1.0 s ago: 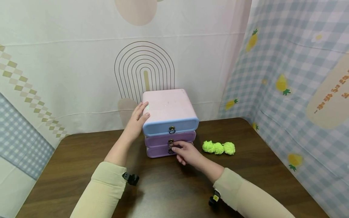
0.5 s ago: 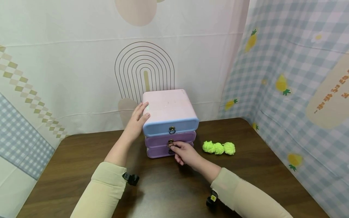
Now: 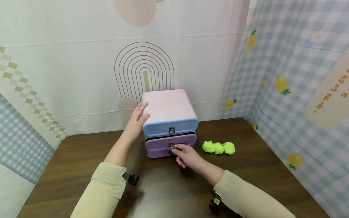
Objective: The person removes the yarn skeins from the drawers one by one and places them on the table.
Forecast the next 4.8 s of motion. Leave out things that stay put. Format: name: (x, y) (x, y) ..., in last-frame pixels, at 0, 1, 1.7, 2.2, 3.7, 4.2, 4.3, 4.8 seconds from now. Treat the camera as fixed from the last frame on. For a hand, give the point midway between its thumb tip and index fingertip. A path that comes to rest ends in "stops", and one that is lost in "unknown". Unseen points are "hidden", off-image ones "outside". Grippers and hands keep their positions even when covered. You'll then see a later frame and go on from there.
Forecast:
purple middle drawer: (170, 143) (173, 152) (174, 156) stops
right hand: (172, 150) (176, 169) (179, 179) (182, 183) (184, 152) (183, 156) (183, 157) (183, 160)

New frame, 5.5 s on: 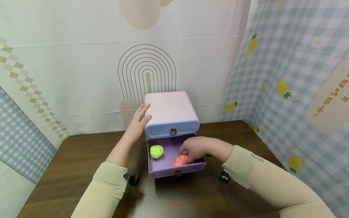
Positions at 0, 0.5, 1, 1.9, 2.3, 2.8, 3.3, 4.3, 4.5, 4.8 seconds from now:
coral pink yarn skein: (182, 160) (182, 156) (193, 144) (221, 145) (217, 154) (214, 160) stops
right hand: (184, 162) (184, 158) (195, 146) (223, 146) (219, 154) (216, 159) (216, 155) (209, 141) (203, 142) (187, 148)

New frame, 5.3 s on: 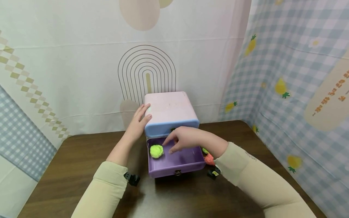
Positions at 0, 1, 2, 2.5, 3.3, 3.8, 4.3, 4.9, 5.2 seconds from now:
neon green yarn ball: (156, 151) (157, 152) (158, 155) (163, 150) (195, 143) (223, 145) (233, 153) (231, 160) (231, 159)
right hand: (168, 150) (157, 151) (160, 155) (164, 152) (195, 145) (223, 145) (233, 153) (231, 160) (231, 157)

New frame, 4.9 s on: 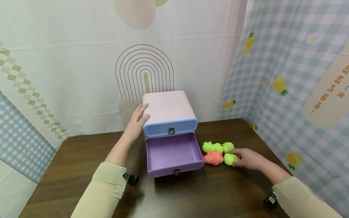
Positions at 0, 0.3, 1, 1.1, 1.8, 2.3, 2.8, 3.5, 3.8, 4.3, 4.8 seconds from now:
right hand: (230, 159) (230, 156) (233, 152) (232, 152) (215, 170) (203, 178) (190, 179) (183, 180) (179, 180) (177, 178) (177, 174)

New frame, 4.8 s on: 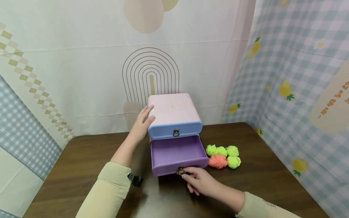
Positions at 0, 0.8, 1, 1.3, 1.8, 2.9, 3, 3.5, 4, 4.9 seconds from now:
purple middle drawer: (179, 156) (175, 145) stops
right hand: (181, 176) (175, 154) (174, 150) (175, 150) (180, 154) (179, 158) (179, 158) (177, 158) (176, 157) (178, 161)

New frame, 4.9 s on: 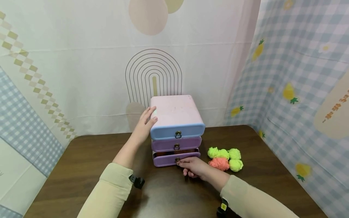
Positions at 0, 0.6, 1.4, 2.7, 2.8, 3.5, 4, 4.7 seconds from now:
purple bottom drawer: (176, 159) (177, 162) (178, 166) (179, 170) stops
right hand: (179, 163) (180, 169) (181, 177) (186, 185) (186, 185) (195, 174) (194, 160) (191, 163)

